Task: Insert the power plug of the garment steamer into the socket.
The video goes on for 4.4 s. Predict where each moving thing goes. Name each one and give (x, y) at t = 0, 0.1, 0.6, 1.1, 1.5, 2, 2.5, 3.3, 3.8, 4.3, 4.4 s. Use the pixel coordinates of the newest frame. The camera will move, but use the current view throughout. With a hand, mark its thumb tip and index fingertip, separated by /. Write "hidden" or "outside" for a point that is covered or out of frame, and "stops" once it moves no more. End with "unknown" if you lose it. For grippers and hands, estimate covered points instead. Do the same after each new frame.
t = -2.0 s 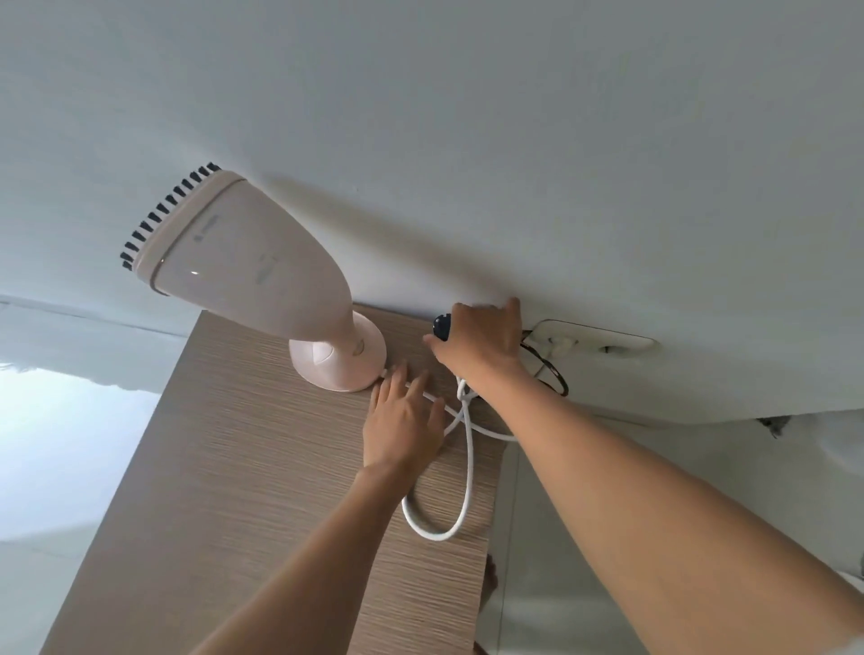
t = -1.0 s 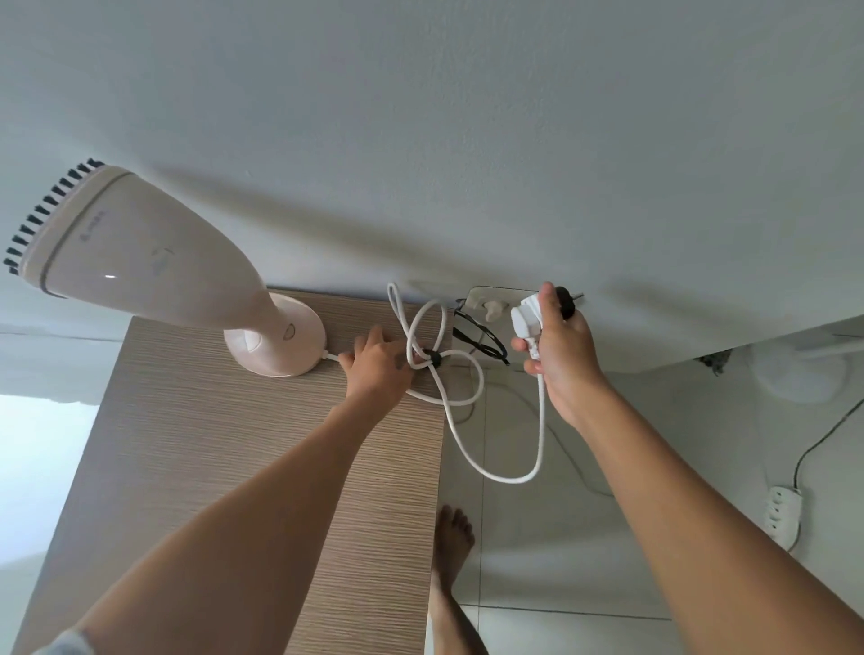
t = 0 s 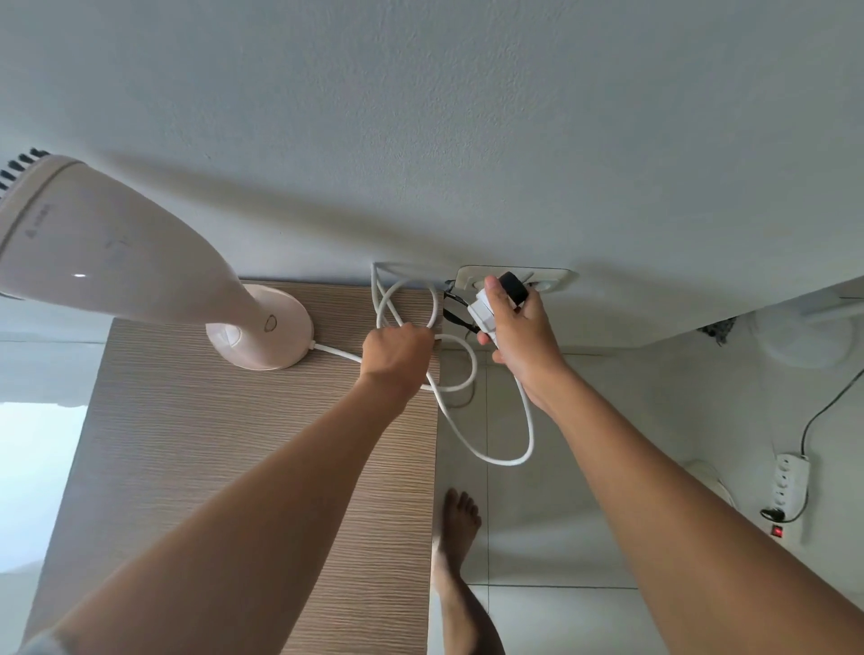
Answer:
white power plug with cord: (497, 300) (498, 298) (494, 302) (512, 320) (574, 339) (601, 321) (556, 316) (537, 296) stops
left hand: (407, 345)/(416, 348) (409, 341)/(415, 344) (421, 336)/(423, 346) (389, 309)/(377, 307) (507, 347)/(510, 340) (504, 367)/(517, 360) (442, 329)/(393, 289) (444, 337)/(398, 287) stops
right hand: (487, 279)/(492, 294) (473, 287)/(488, 298) (462, 319)/(481, 312) (495, 322)/(513, 351) (533, 347)/(594, 325) (579, 323)/(613, 327) (545, 319)/(562, 311) (524, 298)/(544, 291) (520, 317)/(537, 321) (519, 307)/(532, 317) (517, 308)/(531, 320)

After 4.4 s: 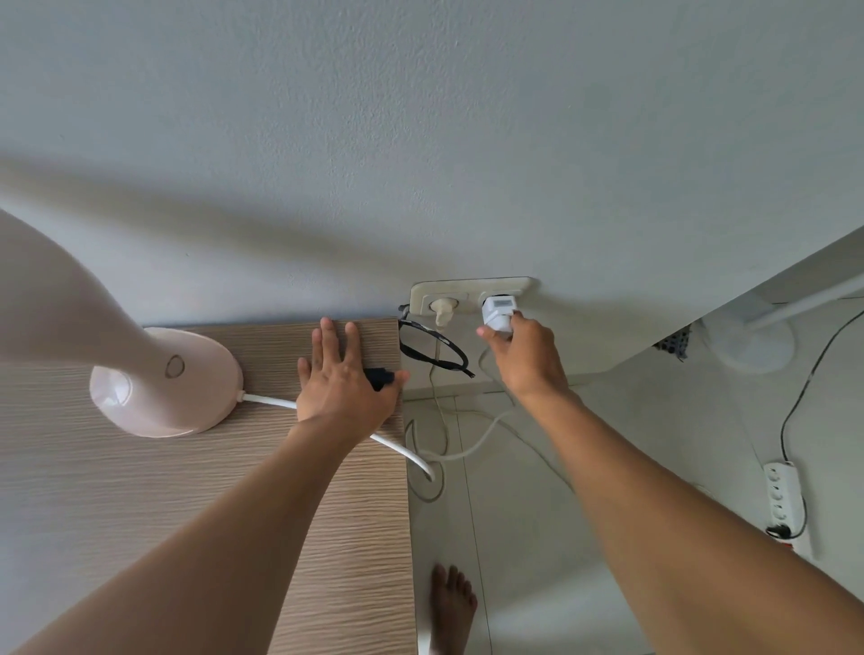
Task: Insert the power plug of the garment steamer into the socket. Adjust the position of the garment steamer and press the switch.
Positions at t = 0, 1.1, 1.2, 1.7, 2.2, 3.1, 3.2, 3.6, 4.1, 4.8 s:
pink garment steamer: (81, 331) (81, 288) (90, 294) (91, 449) (16, 650) outside outside outside outside outside
left hand: (404, 366)/(344, 315) (200, 372)/(131, 353) (200, 395)/(139, 364) (126, 609)/(123, 540) outside outside outside outside outside outside
right hand: (483, 326)/(499, 338) (319, 415)/(337, 385) (321, 408)/(341, 390) (77, 606)/(64, 523) outside outside outside outside outside outside

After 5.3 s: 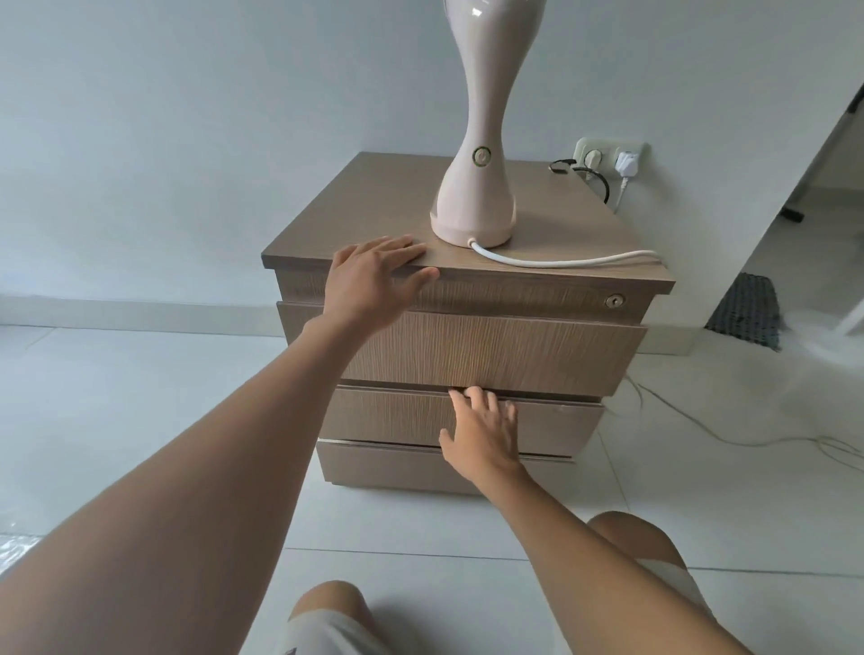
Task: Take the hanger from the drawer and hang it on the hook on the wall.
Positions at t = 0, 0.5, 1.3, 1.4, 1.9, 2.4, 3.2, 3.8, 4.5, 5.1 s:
wooden drawer with paper inside: (445, 421) (452, 462) (444, 543) stops
green wire hanger: hidden (434, 416) (439, 453) (440, 452) (428, 455) (418, 484) outside hidden hidden outside
dark wire hanger: hidden hidden (437, 451) (438, 449) (427, 453) (421, 481) hidden hidden hidden outside
left hand: (432, 264)/(421, 240) (433, 264)/(421, 241) (396, 465)/(371, 442) (391, 465)/(369, 449) (355, 441)/(379, 442) (341, 464)/(362, 472) outside unknown
right hand: (443, 425)/(453, 387) (441, 440)/(452, 441) (480, 443)/(483, 453) (479, 447)/(480, 455) (480, 410)/(472, 411) (439, 451)/(452, 464) outside unknown

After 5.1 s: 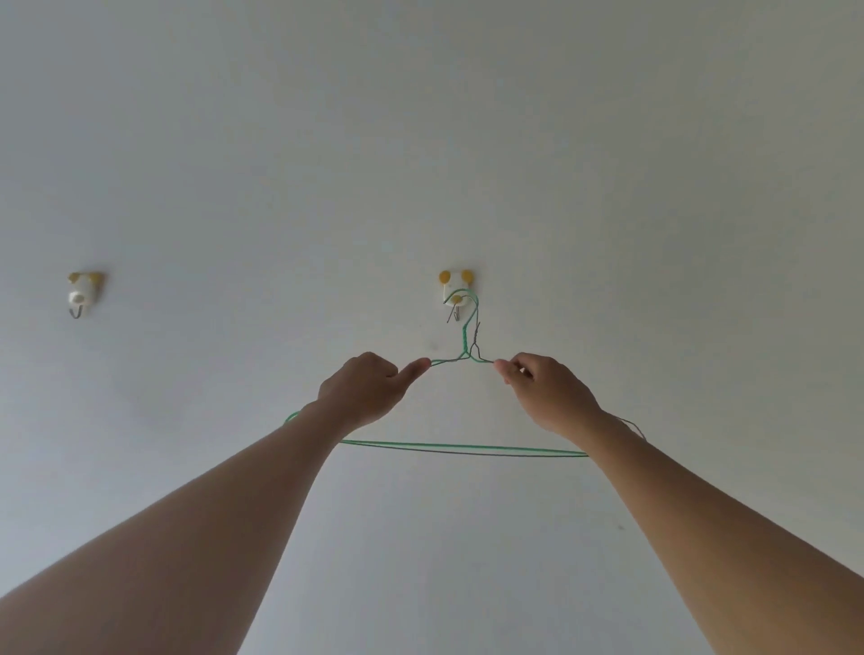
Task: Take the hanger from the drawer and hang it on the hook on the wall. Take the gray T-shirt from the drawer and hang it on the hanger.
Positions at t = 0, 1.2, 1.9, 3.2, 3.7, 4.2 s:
green wire hanger: (464, 400) (459, 423) (467, 470) hidden hidden hidden
dark wire hanger: (473, 404) (467, 418) (462, 464) hidden hidden hidden
left hand: (426, 359)/(371, 390) (404, 418)/(387, 384) outside unknown
right hand: (501, 359)/(511, 387) (501, 408)/(508, 375) outside unknown

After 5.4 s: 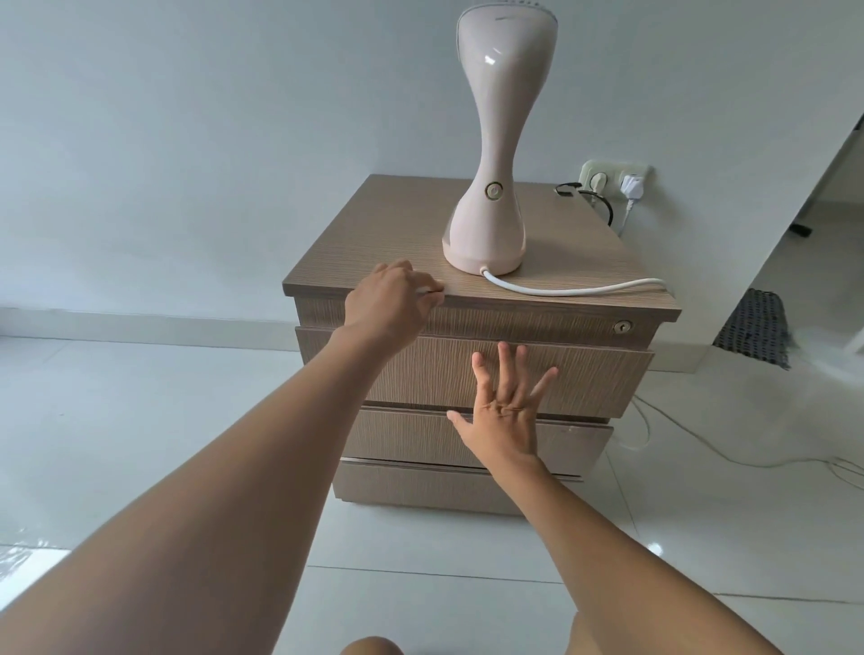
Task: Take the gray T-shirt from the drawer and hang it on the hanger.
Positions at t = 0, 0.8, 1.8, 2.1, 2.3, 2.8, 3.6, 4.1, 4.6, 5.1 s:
wooden clothes drawer: (466, 375) (497, 469) (484, 532) (484, 532) (484, 532) (484, 532) hidden hidden hidden hidden
gray T-shirt: hidden (446, 386) (437, 403) (471, 377) (467, 347) (479, 224) hidden hidden hidden outside
left hand: (441, 286)/(441, 280) (440, 286)/(439, 282) (408, 377)/(391, 382) (441, 277)/(445, 292) (438, 162)/(449, 195) outside unknown
right hand: (452, 423)/(480, 355) (451, 448)/(480, 432) (482, 403)/(491, 373) (488, 313)/(498, 248) (524, 184)/(501, 146) outside/(496, 10) unknown

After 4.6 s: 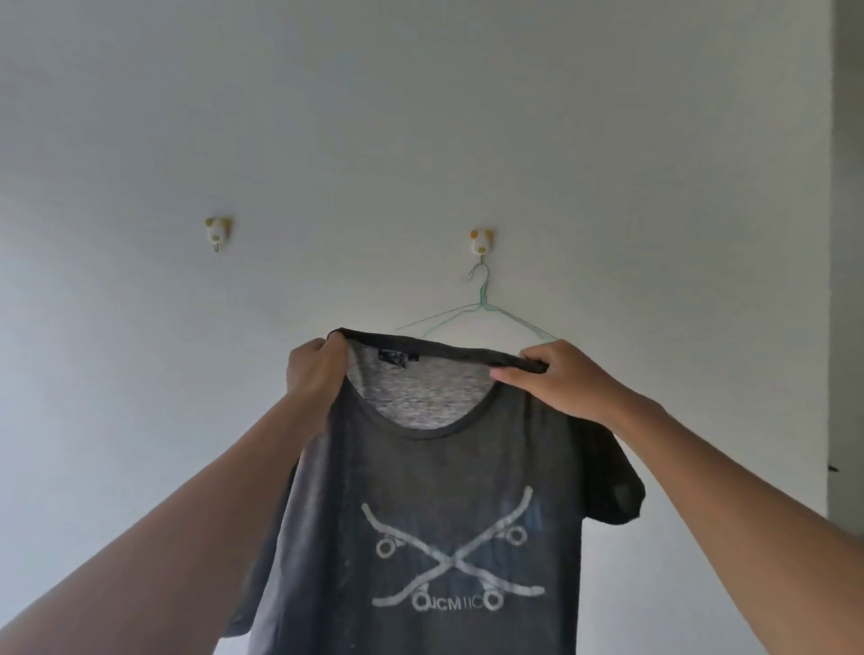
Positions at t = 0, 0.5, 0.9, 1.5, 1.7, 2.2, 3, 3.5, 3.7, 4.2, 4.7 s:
dark wire hanger: (477, 319) (477, 319) (477, 319) (485, 316) (495, 310) (488, 348) (466, 422) (413, 450) (391, 427) (404, 403) (352, 432)
gray T-shirt: (439, 506) (461, 448) (454, 409) (416, 390) (410, 391) (396, 440) (338, 536) (359, 563) (351, 563) (346, 563) (354, 582)
left hand: (335, 342)/(335, 359) (401, 327)/(403, 347) (445, 328)/(439, 340) (425, 325)/(418, 332) (415, 326)/(409, 334) (397, 341)/(387, 350) (369, 389)/(346, 394) (382, 411)/(372, 417) (359, 403)/(353, 407) (370, 394)/(382, 404) (337, 405)/(319, 431)
right hand: (490, 366)/(525, 392) (535, 353)/(553, 373) (518, 327)/(522, 323) (500, 295)/(499, 299) (499, 284)/(514, 304) (503, 312)/(496, 329) (477, 374)/(473, 397) (412, 388)/(404, 411) (406, 420)/(422, 406) (359, 469)/(374, 472) (451, 462)/(459, 459)

